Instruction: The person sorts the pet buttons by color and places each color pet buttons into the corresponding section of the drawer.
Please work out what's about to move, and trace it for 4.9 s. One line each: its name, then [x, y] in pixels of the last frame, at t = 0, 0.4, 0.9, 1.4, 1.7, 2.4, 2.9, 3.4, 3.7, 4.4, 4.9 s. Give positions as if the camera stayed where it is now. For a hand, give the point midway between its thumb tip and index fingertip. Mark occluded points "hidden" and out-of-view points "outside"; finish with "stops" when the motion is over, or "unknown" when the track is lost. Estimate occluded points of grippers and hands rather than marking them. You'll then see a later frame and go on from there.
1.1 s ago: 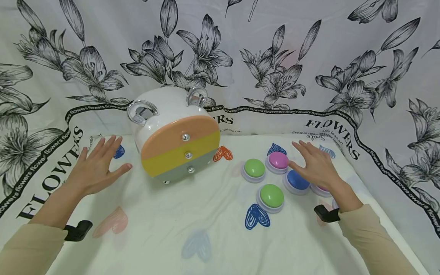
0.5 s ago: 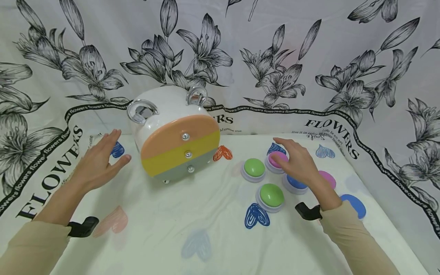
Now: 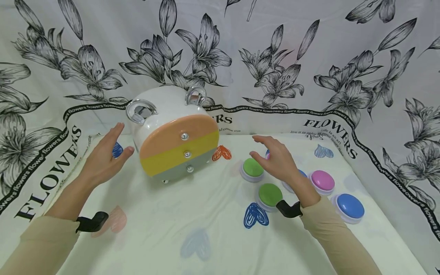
orange drawer with silver knob: [179, 132] [179, 132] [179, 132] [179, 132] [179, 132] [179, 132] [179, 132] [179, 132] [179, 133] [183, 137] [185, 142]
left hand: [121, 135] [121, 128] [123, 123] [126, 117] [129, 115] stops
right hand: [248, 146] [235, 144] [219, 143] [203, 141] [195, 141] [181, 138] [176, 137] [177, 136] [178, 137] [185, 145] [190, 152]

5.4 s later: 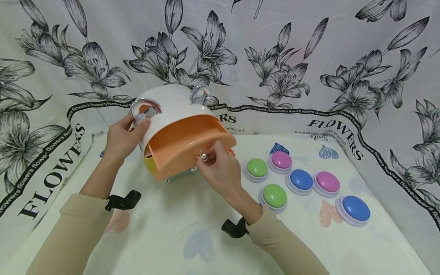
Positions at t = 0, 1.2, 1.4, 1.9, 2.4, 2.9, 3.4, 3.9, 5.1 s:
orange drawer with silver knob: [191, 147] [196, 157] stops
right hand: [199, 157] [205, 171] [206, 173] [206, 174] [210, 176] [236, 171] [259, 176] [268, 189] [269, 196]

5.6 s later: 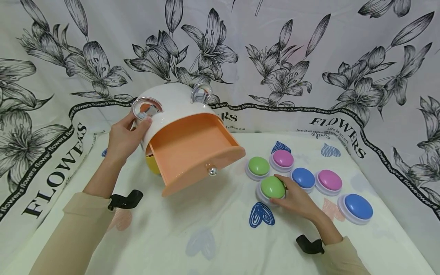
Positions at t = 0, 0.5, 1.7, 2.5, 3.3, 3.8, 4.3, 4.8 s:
green pet button: [272, 189] [269, 177] [265, 138] [248, 124] [212, 128] [198, 134] [180, 144] [173, 150]
right hand: [268, 188] [265, 175] [263, 137] [244, 123] [209, 127] [192, 133] [175, 144] [168, 150]

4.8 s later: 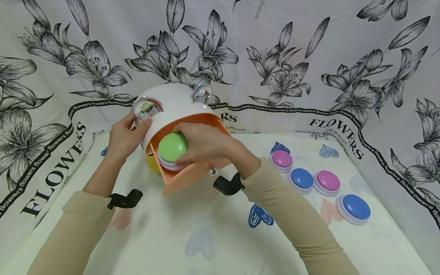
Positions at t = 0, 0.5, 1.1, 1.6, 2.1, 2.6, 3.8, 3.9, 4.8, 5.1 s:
right hand: [169, 150] [168, 153] [167, 149] [175, 136] [212, 123] [243, 129] [253, 161] [253, 162] stops

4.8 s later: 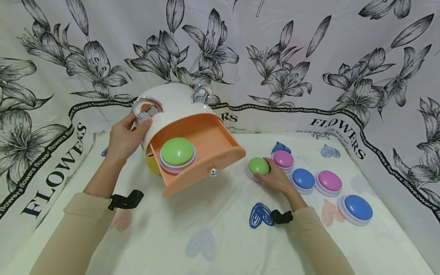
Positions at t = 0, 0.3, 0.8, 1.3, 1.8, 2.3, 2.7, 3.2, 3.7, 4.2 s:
green pet button: [258, 167] [258, 167] [260, 162] [262, 152] [262, 142] [260, 130] [250, 124] [233, 123] [220, 130] [212, 134]
right hand: [254, 166] [254, 166] [257, 160] [261, 150] [260, 140] [257, 128] [247, 121] [230, 121] [215, 127] [206, 132]

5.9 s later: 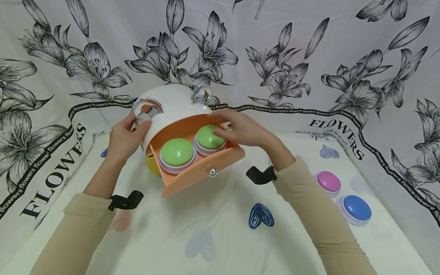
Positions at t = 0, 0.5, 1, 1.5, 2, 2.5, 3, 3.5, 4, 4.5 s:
orange drawer with silver knob: [199, 160] [199, 160] [199, 160] [199, 160] [199, 160] [199, 160] [200, 160] [198, 159] [193, 150] [189, 142]
right hand: [205, 125] [216, 124] [223, 136] [221, 158] [213, 175] [206, 176] [206, 173] [206, 170] [200, 159] [193, 149]

